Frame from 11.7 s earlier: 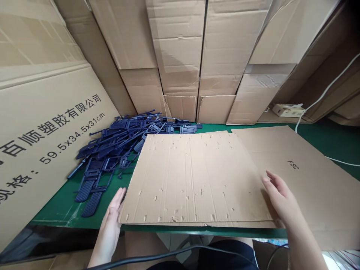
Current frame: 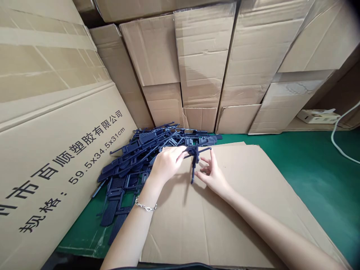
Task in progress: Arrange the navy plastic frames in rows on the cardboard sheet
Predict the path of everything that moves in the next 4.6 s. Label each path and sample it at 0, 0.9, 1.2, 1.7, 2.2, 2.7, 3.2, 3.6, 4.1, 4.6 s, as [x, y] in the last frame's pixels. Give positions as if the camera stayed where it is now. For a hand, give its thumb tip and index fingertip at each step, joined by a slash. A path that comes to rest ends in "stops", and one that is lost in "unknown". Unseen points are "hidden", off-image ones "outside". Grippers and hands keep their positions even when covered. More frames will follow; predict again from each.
navy plastic frame: [184, 152] [180, 160] [182, 169] [175, 170] [179, 174] [171, 174] [171, 174] [171, 174] [172, 173] [172, 170]
navy plastic frame: [195, 158] [243, 156] [227, 150] [224, 153] [224, 154] [224, 155] [212, 158] [201, 175] stops
left hand: [184, 153]/[187, 149] [176, 159]/[178, 157] [179, 154]/[182, 153] [183, 161]/[177, 146] [188, 169]/[189, 160] [179, 168]/[179, 157] [179, 167]/[179, 157] [180, 167]/[180, 157] [175, 158]/[175, 151] [170, 154]/[173, 152]
right hand: [196, 173]/[211, 150] [233, 150]/[225, 151] [229, 150]/[221, 154] [229, 150]/[221, 151] [228, 150]/[221, 151] [228, 150]/[221, 151] [212, 155]/[210, 156] [206, 167]/[210, 174] [210, 165]/[203, 160] [191, 174]/[198, 177]

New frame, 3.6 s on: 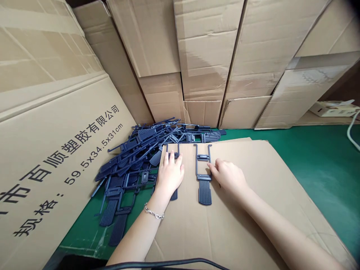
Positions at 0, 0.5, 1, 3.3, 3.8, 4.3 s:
navy plastic frame: [204, 173] [203, 173] [202, 171] [207, 183] stops
left hand: [181, 165]/[181, 155] [176, 157]/[175, 148] [170, 152]/[173, 150] unknown
right hand: [209, 165]/[214, 172] [213, 164]/[206, 158] [192, 173]/[200, 176] unknown

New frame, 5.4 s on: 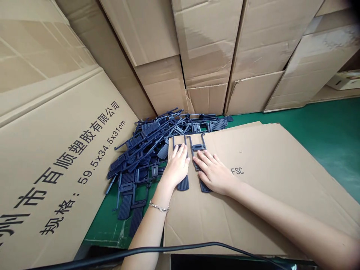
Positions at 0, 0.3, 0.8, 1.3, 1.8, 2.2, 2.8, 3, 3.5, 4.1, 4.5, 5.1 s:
navy plastic frame: hidden hidden hidden hidden hidden hidden hidden [124, 156] [117, 141] [254, 196] [255, 181] [263, 184]
right hand: [201, 171]/[193, 158] [198, 169]/[192, 157] [194, 172]/[192, 156] [193, 171]/[190, 157] [192, 174]/[190, 157] [192, 171]/[192, 152] [231, 201]/[222, 160] [241, 209]/[230, 165] [240, 199]/[240, 170] [262, 174]/[221, 166] [244, 186]/[251, 158] [267, 175]/[268, 158]

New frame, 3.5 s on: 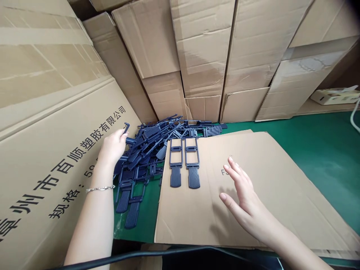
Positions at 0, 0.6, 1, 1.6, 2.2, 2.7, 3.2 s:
navy plastic frame: [123, 140] [228, 184] [239, 179] [248, 185] [229, 168] [213, 163] [211, 163]
left hand: [127, 134]/[129, 134] [209, 148]/[204, 149] [189, 149]/[187, 144] [135, 207]/[138, 203] [143, 224]/[148, 217] stops
right hand: [223, 193]/[223, 167] [237, 169]/[208, 164] [229, 184]/[238, 161] [251, 176]/[254, 162] [221, 172]/[218, 157] [204, 168]/[203, 154] [201, 168]/[203, 152]

